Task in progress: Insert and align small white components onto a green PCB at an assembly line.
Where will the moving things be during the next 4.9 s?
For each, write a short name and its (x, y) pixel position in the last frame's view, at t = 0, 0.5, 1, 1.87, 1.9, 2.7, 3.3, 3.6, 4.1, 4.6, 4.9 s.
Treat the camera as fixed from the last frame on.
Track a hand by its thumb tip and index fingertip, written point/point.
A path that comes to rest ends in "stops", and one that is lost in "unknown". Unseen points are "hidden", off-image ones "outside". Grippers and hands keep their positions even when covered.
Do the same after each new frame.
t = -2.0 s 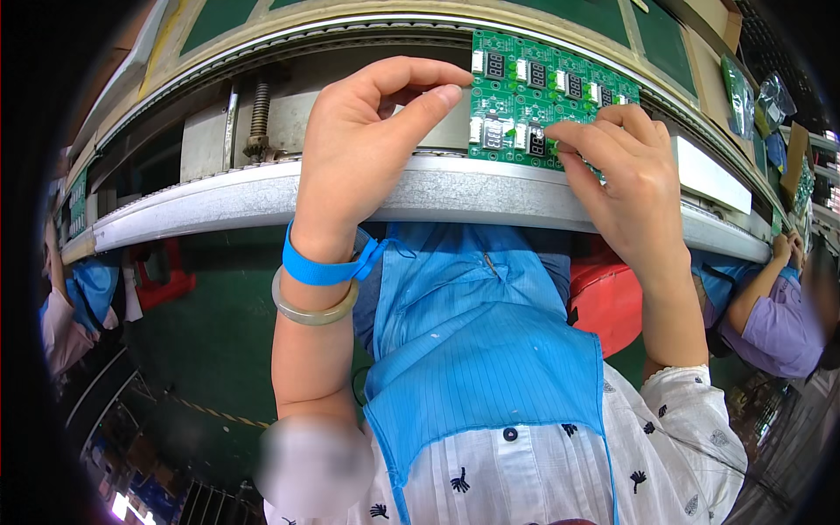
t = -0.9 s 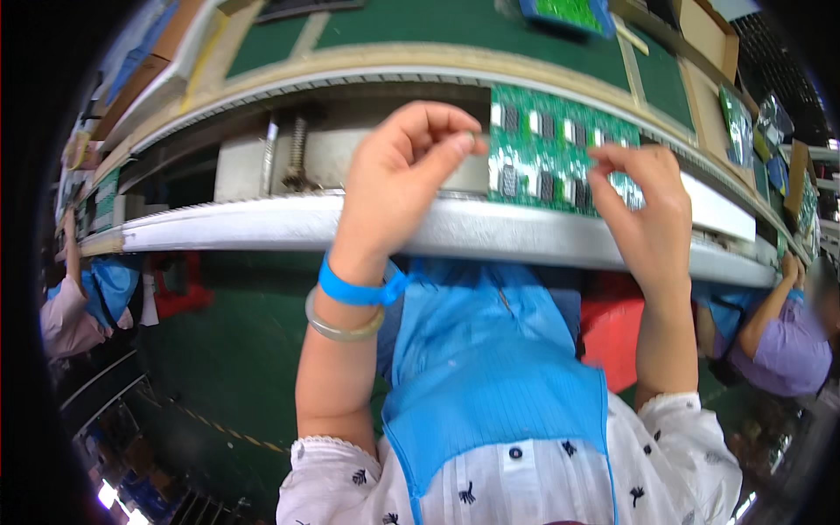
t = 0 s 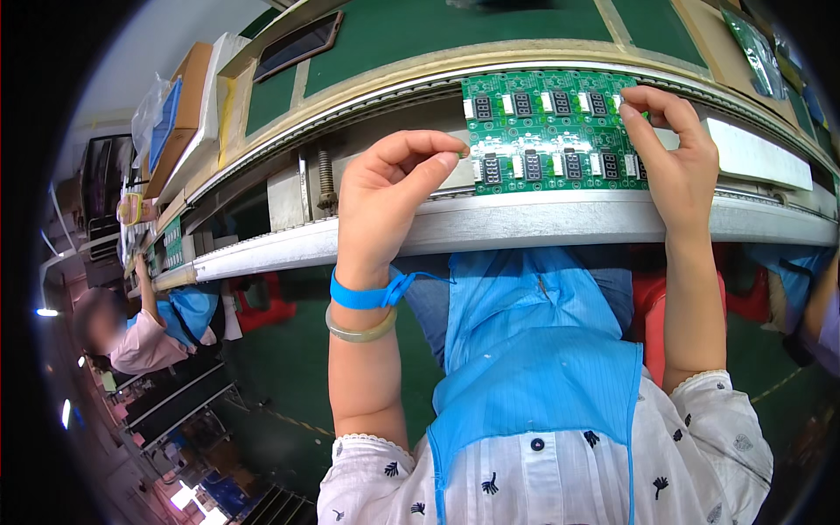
small green LED: hidden hidden hidden hidden hidden hidden hidden hidden outside (609, 55) (614, 115)
left hand: (447, 161)/(455, 141) (488, 176)/(508, 149) (498, 171)/(529, 150) (497, 168)/(526, 149) (497, 168)/(525, 150) outside outside outside outside outside (498, 79)/(498, 65)
right hand: (628, 113)/(627, 91) (628, 118)/(626, 96) (626, 118)/(624, 97) (623, 120)/(621, 98) (622, 120)/(621, 98) outside outside outside outside (620, 61)/(603, 42) (622, 124)/(611, 102)

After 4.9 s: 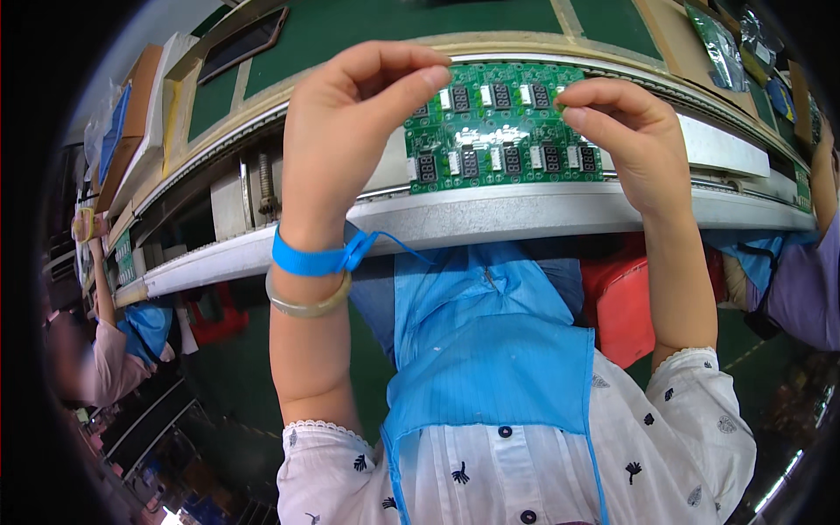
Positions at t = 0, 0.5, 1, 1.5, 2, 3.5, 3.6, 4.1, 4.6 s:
small green LED: (560, 108) (538, 157) (510, 174) hidden hidden hidden hidden hidden hidden
small green LED: (449, 70) (434, 144) (430, 161) (434, 165) (435, 166) hidden hidden hidden hidden
left hand: (437, 74)/(439, 60) (425, 155)/(429, 131) (421, 170)/(425, 154) (419, 173)/(428, 157) (423, 176)/(423, 162) (435, 180)/(438, 169) (436, 180)/(439, 170) (435, 184)/(435, 181) (439, 184)/(435, 178)
right hand: (569, 117)/(557, 95) (552, 166)/(540, 148) (528, 173)/(505, 156) (520, 174)/(489, 158) (520, 172)/(483, 152) (552, 121)/(546, 91) (556, 122)/(552, 93) (565, 126)/(561, 97) (563, 126)/(558, 98)

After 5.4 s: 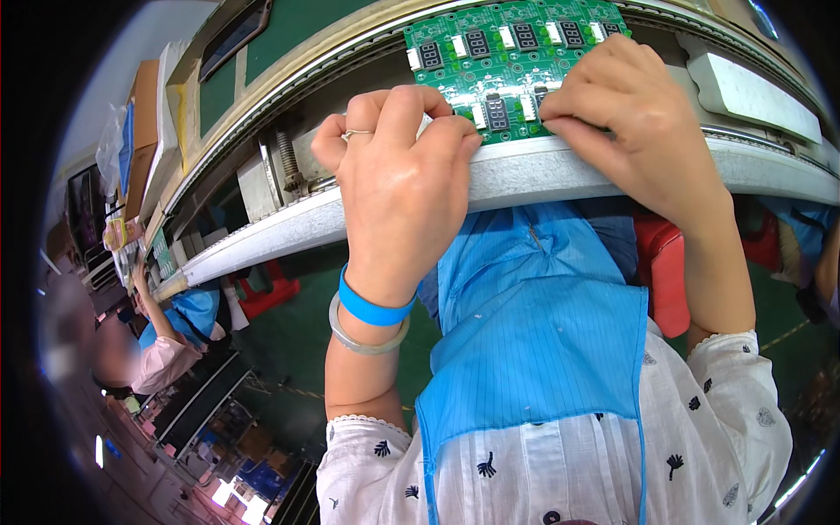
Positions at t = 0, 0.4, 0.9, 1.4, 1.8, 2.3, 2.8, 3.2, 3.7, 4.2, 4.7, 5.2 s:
left hand: (464, 140)/(459, 138) (466, 139)/(465, 133) (467, 142)/(462, 135) (471, 140)/(462, 134) (469, 140)/(462, 132) (460, 140)/(457, 132) (404, 126)/(398, 116) (409, 127)/(399, 121) (412, 129)/(404, 122) (407, 129)/(400, 122) (345, 78)/(338, 66) outside
right hand: (565, 119)/(561, 103) (547, 130)/(546, 118) (560, 120)/(554, 108) (551, 127)/(548, 115) (549, 127)/(546, 115) (526, 126)/(514, 112) (487, 136)/(474, 125) (496, 129)/(487, 120) (495, 135)/(489, 124) (491, 136)/(480, 124) outside outside

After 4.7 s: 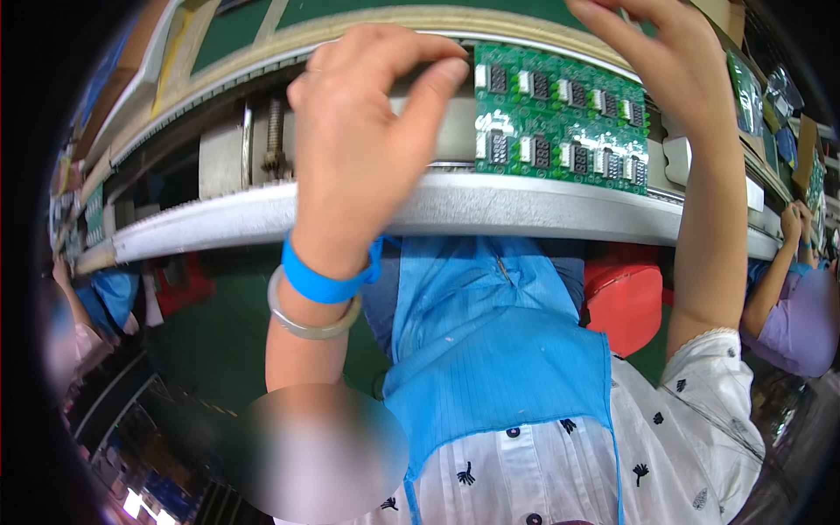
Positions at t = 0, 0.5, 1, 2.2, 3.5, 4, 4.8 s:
small green LED: hidden hidden hidden (645, 115) (623, 161) hidden hidden
left hand: (444, 69)/(440, 54) outside outside (607, 108)/(610, 95) (588, 134)/(609, 112) (588, 135)/(609, 115) (581, 144)/(603, 127)
right hand: (584, 16)/(580, 5) outside outside (650, 121)/(637, 98) (636, 173)/(624, 155) (636, 171)/(622, 150) (658, 138)/(654, 117)

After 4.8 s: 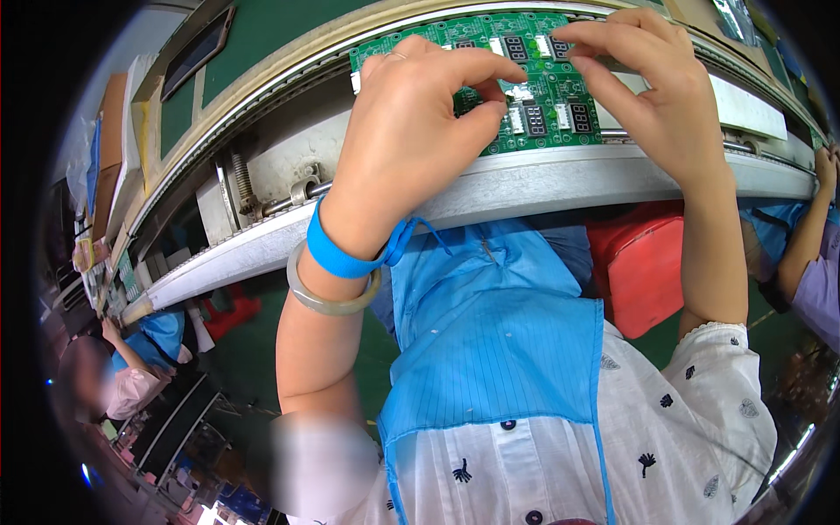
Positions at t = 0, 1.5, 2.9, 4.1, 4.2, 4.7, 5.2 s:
small green LED: hidden hidden hidden (578, 86) (576, 94) (577, 110) (565, 121)
left hand: (490, 107)/(515, 77) outside outside (503, 100)/(515, 72) (503, 103)/(515, 75) (500, 113)/(510, 87) (499, 122)/(512, 99)
right hand: (587, 66)/(569, 41) outside outside (596, 101)/(580, 79) (594, 103)/(582, 79) (600, 117)/(586, 89) (587, 125)/(561, 97)

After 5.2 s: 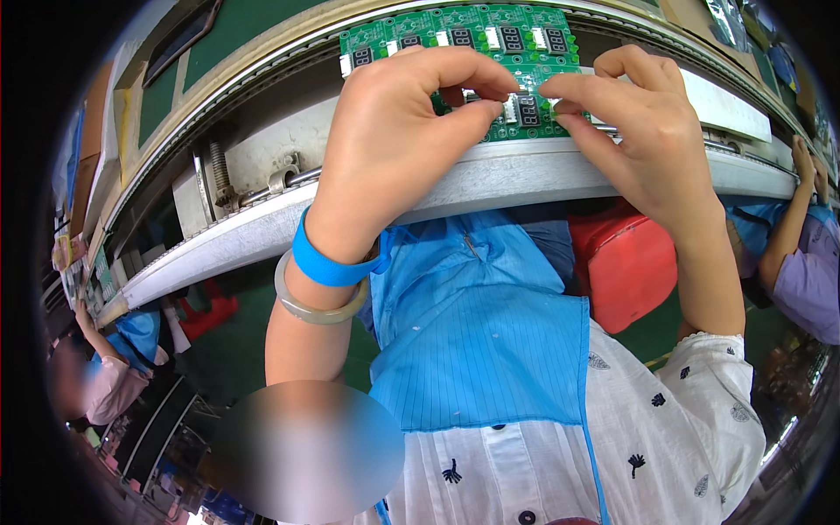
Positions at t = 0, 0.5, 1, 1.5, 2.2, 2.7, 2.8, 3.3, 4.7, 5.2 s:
left hand: (489, 109)/(502, 87) (483, 106)/(503, 84) (480, 100)/(502, 74) (483, 111)/(500, 85) (480, 115)/(503, 100) (487, 114)/(514, 101) (483, 114)/(512, 98) outside outside (487, 46)/(494, 33)
right hand: (577, 115)/(553, 87) (568, 117)/(534, 94) (570, 113)/(526, 76) (578, 96)/(549, 58) (607, 105)/(620, 65) (623, 110)/(632, 71) (614, 99)/(616, 60) outside outside (599, 53)/(584, 32)

